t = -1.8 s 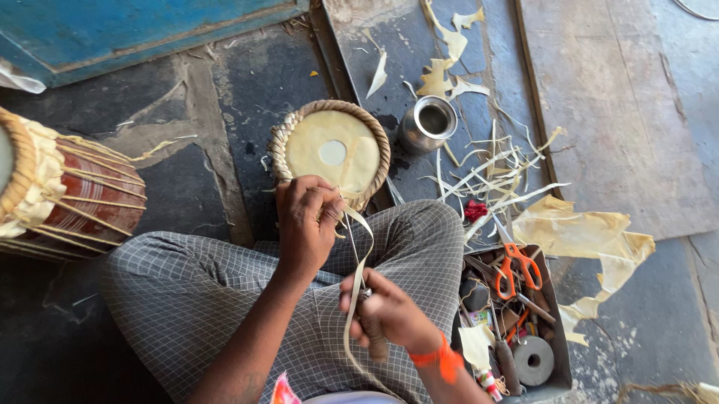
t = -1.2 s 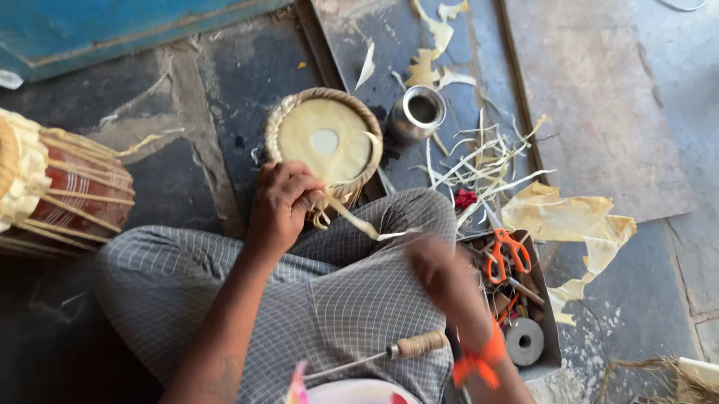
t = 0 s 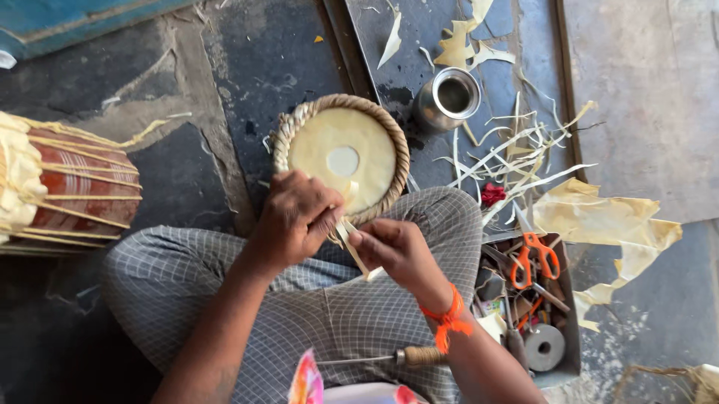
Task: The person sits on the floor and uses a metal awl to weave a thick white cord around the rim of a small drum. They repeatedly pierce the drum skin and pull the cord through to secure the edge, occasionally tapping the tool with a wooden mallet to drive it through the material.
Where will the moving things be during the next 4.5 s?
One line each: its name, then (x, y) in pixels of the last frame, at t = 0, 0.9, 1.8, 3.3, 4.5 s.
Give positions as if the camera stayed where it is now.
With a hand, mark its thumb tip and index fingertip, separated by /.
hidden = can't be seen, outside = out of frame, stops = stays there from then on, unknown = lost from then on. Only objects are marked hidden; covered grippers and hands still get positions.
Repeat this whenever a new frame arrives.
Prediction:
small wooden drum with braided rim: (340, 162) (347, 170) (294, 180) (305, 142) (300, 137)
metal awl with wooden handle: (399, 357) (399, 357) (399, 357) (383, 174) (369, 156)
white rawhide strip: (355, 251) (374, 284) (366, 289) (283, 18) (281, 10)
white rawhide strip: (359, 241) (404, 293) (377, 318) (295, 19) (287, 9)
left hand: (345, 210)/(339, 205) (346, 241)/(349, 226) (321, 204)/(294, 188) (304, 63)/(292, 68) (326, 83)/(285, 69)
right hand: (364, 233)/(357, 248) (361, 250)/(382, 262) (331, 199)/(326, 224) (393, 206)/(395, 166) (375, 189)/(376, 144)

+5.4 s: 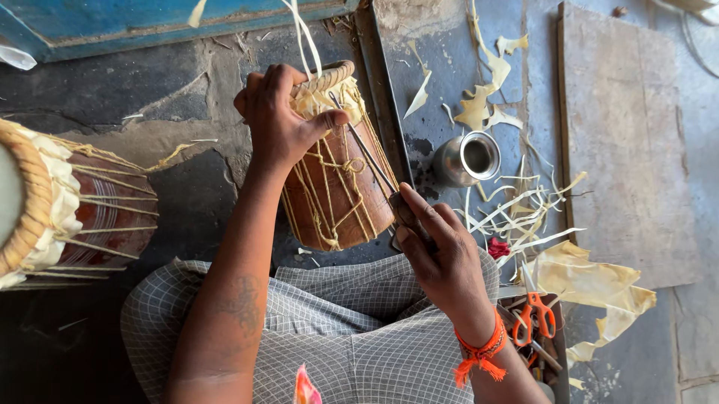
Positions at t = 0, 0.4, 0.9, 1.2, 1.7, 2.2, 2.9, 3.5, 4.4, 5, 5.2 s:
small wooden drum with braided rim: (335, 163) (336, 162) (336, 161) (336, 161) (336, 159) (337, 162) (336, 163) (322, 177) (324, 181) (340, 213) (335, 220)
metal awl with wooden handle: (395, 196) (402, 187) (399, 188) (399, 187) (395, 187) (390, 193) (414, 180) (411, 180) (374, 211) (368, 251) (366, 261)
white rawhide strip: (301, 43) (295, 45) (297, 44) (297, 43) (299, 42) (302, 40) (307, 32) (304, 37) (316, 29) (343, 67) (351, 46)
white rawhide strip: (311, 40) (320, 39) (319, 38) (319, 37) (319, 36) (318, 37) (312, 17) (296, 9) outside (380, 108) (344, 91)
left hand: (347, 118)/(302, 91) (349, 118)/(304, 91) (348, 118)/(305, 90) (349, 118)/(305, 90) (349, 119)/(306, 90) (349, 115)/(302, 93) (351, 116)/(305, 96) (342, 123)/(297, 104) (350, 113)/(307, 107) (370, 159)/(349, 155) (363, 183)/(353, 157)
right hand: (401, 232)/(405, 186) (402, 228)/(407, 183) (401, 227)/(403, 183) (401, 226)/(404, 182) (395, 227)/(398, 185) (387, 226)/(394, 185) (418, 215)/(418, 173) (423, 213)/(421, 172) (381, 234)/(378, 205) (347, 269)/(357, 229) (348, 267)/(367, 231)

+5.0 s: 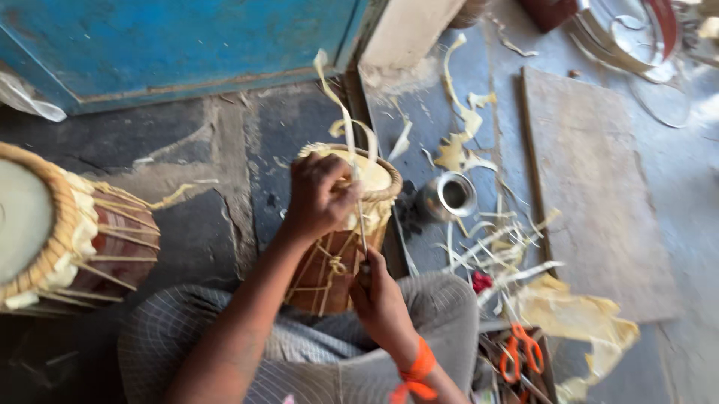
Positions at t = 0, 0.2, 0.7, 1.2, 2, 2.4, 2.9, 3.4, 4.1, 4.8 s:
small wooden drum with braided rim: (340, 228) (336, 230) (329, 233) (318, 227) (326, 234) (325, 234) (327, 229) (324, 228) (339, 208) (346, 228)
metal awl with wooden handle: (365, 260) (362, 267) (356, 264) (356, 264) (356, 264) (355, 268) (355, 265) (355, 264) (367, 294) outside
white rawhide strip: (343, 112) (348, 97) (375, 209) (378, 233) (315, 155) (314, 154) (328, 151) (328, 158) (344, 120) (372, 225)
white rawhide strip: (364, 127) (338, 109) (320, 138) stops
left hand: (364, 182)/(348, 180) (359, 199)/(350, 178) (340, 193)/(340, 191) (330, 173)/(320, 169) (339, 182)/(328, 177) (334, 180)/(320, 181) (350, 184)/(335, 183) (358, 192)/(348, 183) (348, 159)/(348, 142) (347, 206)/(336, 187)
right hand: (347, 281)/(356, 246) (348, 279)/(364, 245) (372, 182)/(351, 202) (435, 280)/(427, 275) (364, 231)/(376, 214) (349, 286)/(365, 270) (345, 285)/(362, 268) (344, 284)/(358, 264) (371, 319)/(380, 295) (380, 246)/(387, 236)

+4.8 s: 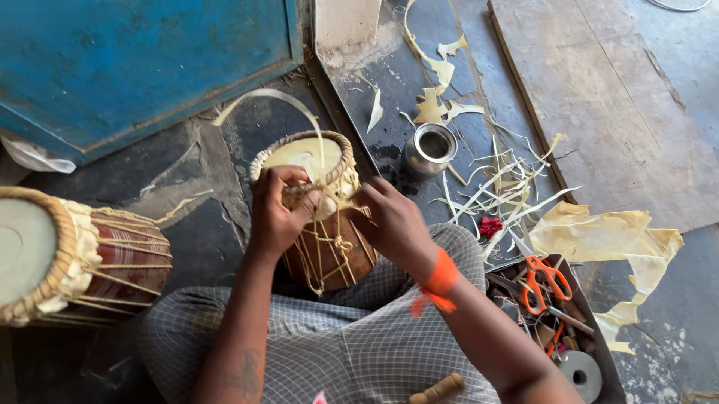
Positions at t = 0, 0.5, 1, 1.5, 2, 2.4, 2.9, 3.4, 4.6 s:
small wooden drum with braided rim: (320, 211) (311, 207) (310, 208) (324, 196) (342, 212) (333, 209) stops
metal awl with wooden handle: (410, 401) (410, 401) (410, 401) (402, 392) (459, 289) (452, 193) (426, 165) (393, 176) (363, 189)
white rawhide strip: (337, 200) (366, 239) (327, 212) (362, 276) stops
white rawhide strip: (281, 95) (281, 95) (281, 95) (235, 160) (264, 251) (284, 196) (267, 190) (267, 195) (264, 189)
left hand: (316, 190)/(300, 175) (323, 199)/(309, 183) (324, 195)/(318, 196) (344, 219)/(330, 216) (348, 221)/(338, 222) (364, 259)/(353, 245) (361, 256)/(356, 249) (364, 255)/(358, 246) (361, 241)/(351, 240)
right hand: (354, 219)/(358, 208) (380, 268)/(393, 260) (329, 211)/(335, 206) (420, 372)/(417, 342) (504, 270)/(469, 246) (563, 109)/(508, 98) (511, 91)/(469, 96) (459, 93)/(423, 95) (435, 96)/(413, 78)

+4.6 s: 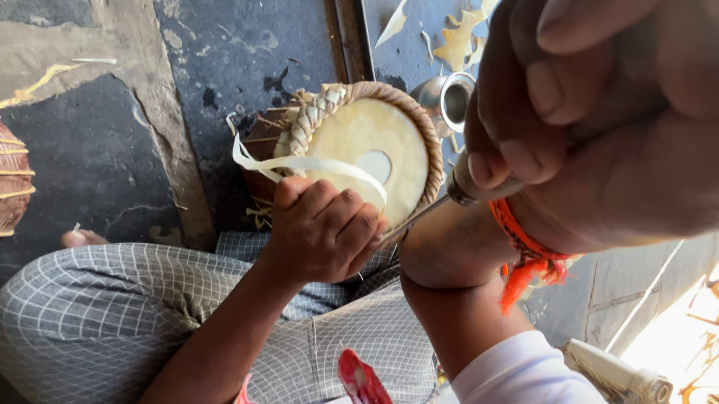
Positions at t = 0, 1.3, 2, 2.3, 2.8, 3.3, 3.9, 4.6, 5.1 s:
small wooden drum with braided rim: (351, 165) (352, 165) (338, 159) (349, 157) (352, 161) (348, 148) (351, 152) (357, 150) (350, 140)
metal awl with wooden handle: (461, 187) (482, 240) (527, 256) (547, 263) (553, 300) (522, 299) (512, 294) (503, 294) (454, 312)
white rawhide strip: (320, 165) (318, 170) (313, 167) (317, 159) (316, 148) (317, 150) (324, 149) stops
left hand: (386, 224)/(368, 214) (384, 220)/(365, 212) (375, 217)/(356, 210) (375, 214)/(358, 209) (370, 205)/(355, 202) (374, 204)/(357, 204) (374, 202)/(357, 200) (378, 205)/(357, 206) (379, 194)/(358, 194)
right hand: (718, 122)/(696, 57) (696, 118)/outside (700, 153)/outside (678, 186)/outside (615, 355)/(590, 276) (563, 349)/(526, 283) (548, 353)/(514, 293) (523, 343)/(497, 290) (462, 330)/(445, 282)

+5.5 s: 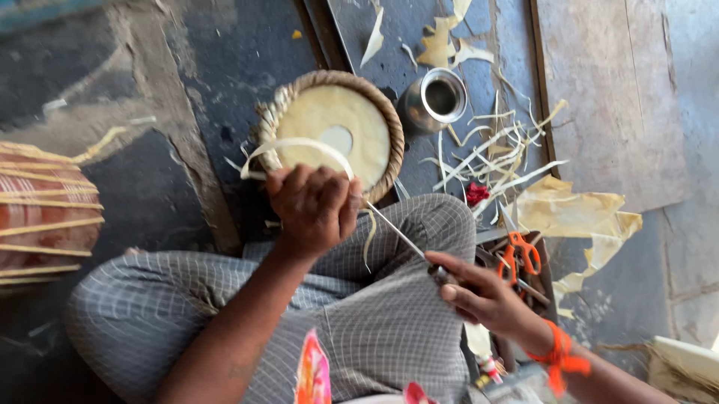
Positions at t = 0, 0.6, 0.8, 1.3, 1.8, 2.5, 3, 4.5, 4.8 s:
small wooden drum with braided rim: (330, 146) (329, 133) (325, 136) (329, 152) (331, 153) (325, 158) (325, 151) (312, 145) (322, 142)
metal awl with wooden handle: (436, 270) (355, 198) (353, 217) (346, 251) stops
white rawhide strip: (301, 141) (258, 27) (255, 24) (378, 179) (415, 246) (349, 87) (362, 121) (304, 98) (348, 96)
left hand: (359, 180)/(346, 182) (325, 92)/(317, 105) (324, 90)/(314, 102) (340, 177)/(348, 171) (332, 160)/(322, 162) (354, 191)/(349, 166) (347, 181)/(340, 174) (334, 160)/(318, 156) (341, 167)/(324, 153)
right hand: (450, 290)/(432, 253) (336, 211)/(343, 210) (328, 245)/(332, 234) (396, 196)/(363, 211) (475, 324)/(464, 305) (367, 182)/(372, 167) (358, 187)/(377, 158) (347, 161)/(355, 154) (371, 170)/(381, 163)

